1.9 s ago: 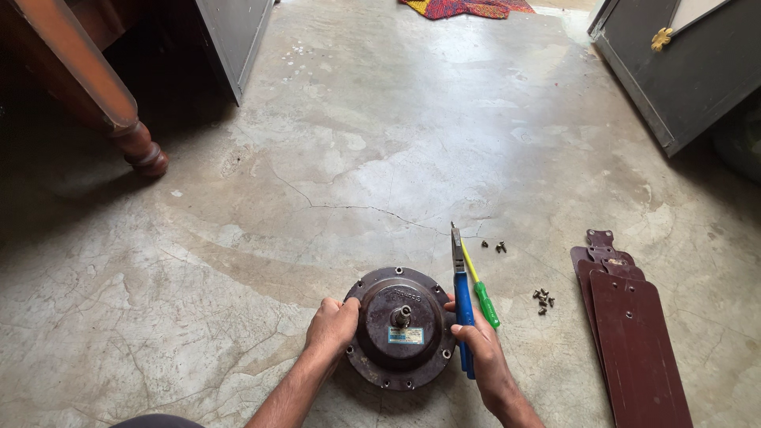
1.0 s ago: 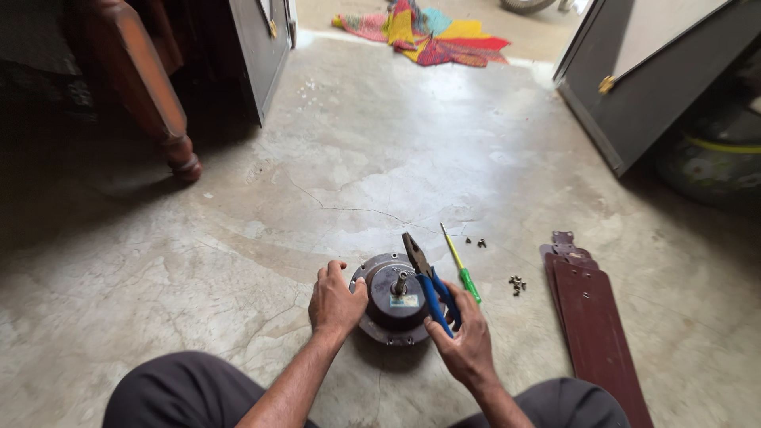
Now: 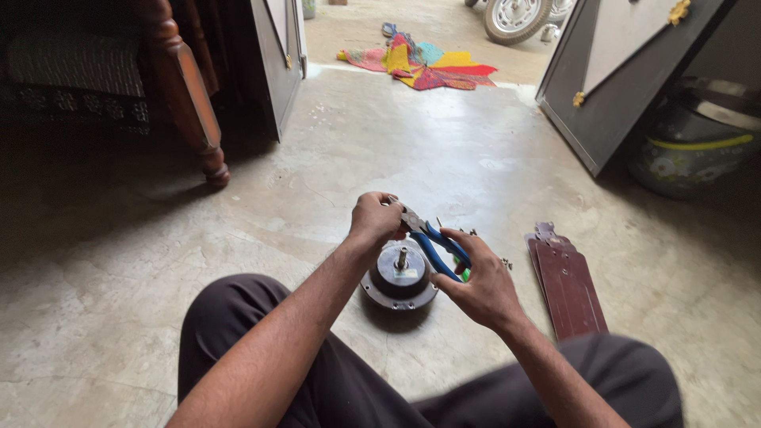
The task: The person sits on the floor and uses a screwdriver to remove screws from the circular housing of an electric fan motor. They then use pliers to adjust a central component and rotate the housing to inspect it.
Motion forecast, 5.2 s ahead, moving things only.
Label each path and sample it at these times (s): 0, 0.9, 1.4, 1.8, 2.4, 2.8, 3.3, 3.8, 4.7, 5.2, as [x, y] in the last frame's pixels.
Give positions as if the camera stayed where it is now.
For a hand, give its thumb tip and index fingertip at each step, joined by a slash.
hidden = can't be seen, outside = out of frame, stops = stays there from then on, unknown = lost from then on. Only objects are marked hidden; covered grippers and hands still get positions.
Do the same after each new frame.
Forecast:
blue-handled pliers: [433, 241] [413, 209] [418, 197] [412, 195] [397, 193] [397, 195] [434, 233] [432, 230] [398, 191] [399, 195]
left hand: [398, 205]/[402, 205] [385, 262]/[360, 246] [386, 265]/[353, 249] [389, 269]/[353, 266] [391, 272]/[349, 264] [389, 269]/[348, 265] [387, 266]/[358, 244] [383, 267]/[352, 245] [384, 268]/[359, 259] [385, 267]/[357, 261]
right hand: [431, 278]/[443, 228] [429, 265]/[427, 251] [450, 261]/[422, 264] [423, 278]/[431, 239] [414, 287]/[406, 241] [412, 288]/[406, 242] [438, 285]/[452, 264] [435, 283]/[447, 261] [412, 285]/[405, 243] [413, 287]/[406, 243]

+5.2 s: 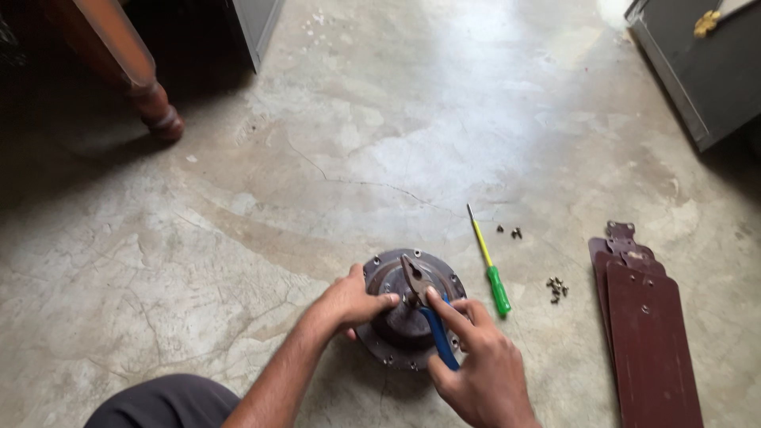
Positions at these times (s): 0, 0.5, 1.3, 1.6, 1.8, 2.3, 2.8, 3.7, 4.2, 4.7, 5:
round dark brown fan motor housing: [408, 309] [412, 307] [412, 306] [416, 298] [413, 291] [407, 300] [408, 303] [417, 316] [413, 316] [416, 321] [415, 323]
blue-handled pliers: [430, 308] [489, 304] stops
left hand: [398, 296]/[362, 273] [394, 303]/[349, 278] [394, 302]/[362, 253] [368, 256]/[375, 259] [356, 233]/[379, 248] [372, 230]/[385, 249] [375, 232]/[385, 248] [378, 240]/[383, 266] [389, 216]/[385, 246] [422, 228]/[404, 262] [432, 235]/[413, 265]
right hand: [438, 353]/[433, 282] [483, 328]/[496, 285] [459, 316]/[469, 301] [462, 308]/[469, 286] [455, 317]/[462, 288] [431, 343]/[439, 318] [430, 344]/[440, 320] [435, 344]/[461, 353] [422, 367]/[452, 386] [404, 371]/[417, 366] [433, 355]/[453, 327]

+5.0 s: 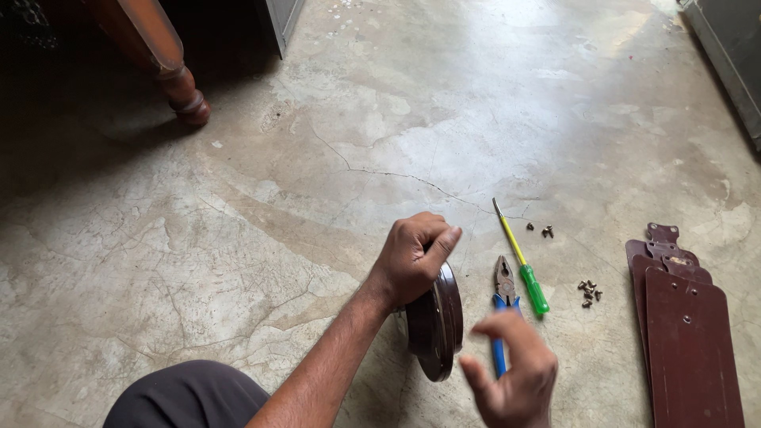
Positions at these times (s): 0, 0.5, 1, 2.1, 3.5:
round dark brown fan motor housing: [434, 319] [434, 320] [444, 325] [452, 308] [462, 336]
left hand: [455, 229]/[434, 259] [416, 259]/[390, 239] [443, 383]/[405, 263] [434, 366]/[442, 247] [441, 394]/[451, 272]
right hand: [452, 352]/[472, 325] [440, 341]/[459, 274] [482, 318]/[469, 274] [472, 334]/[479, 262] [497, 332]/[478, 277]

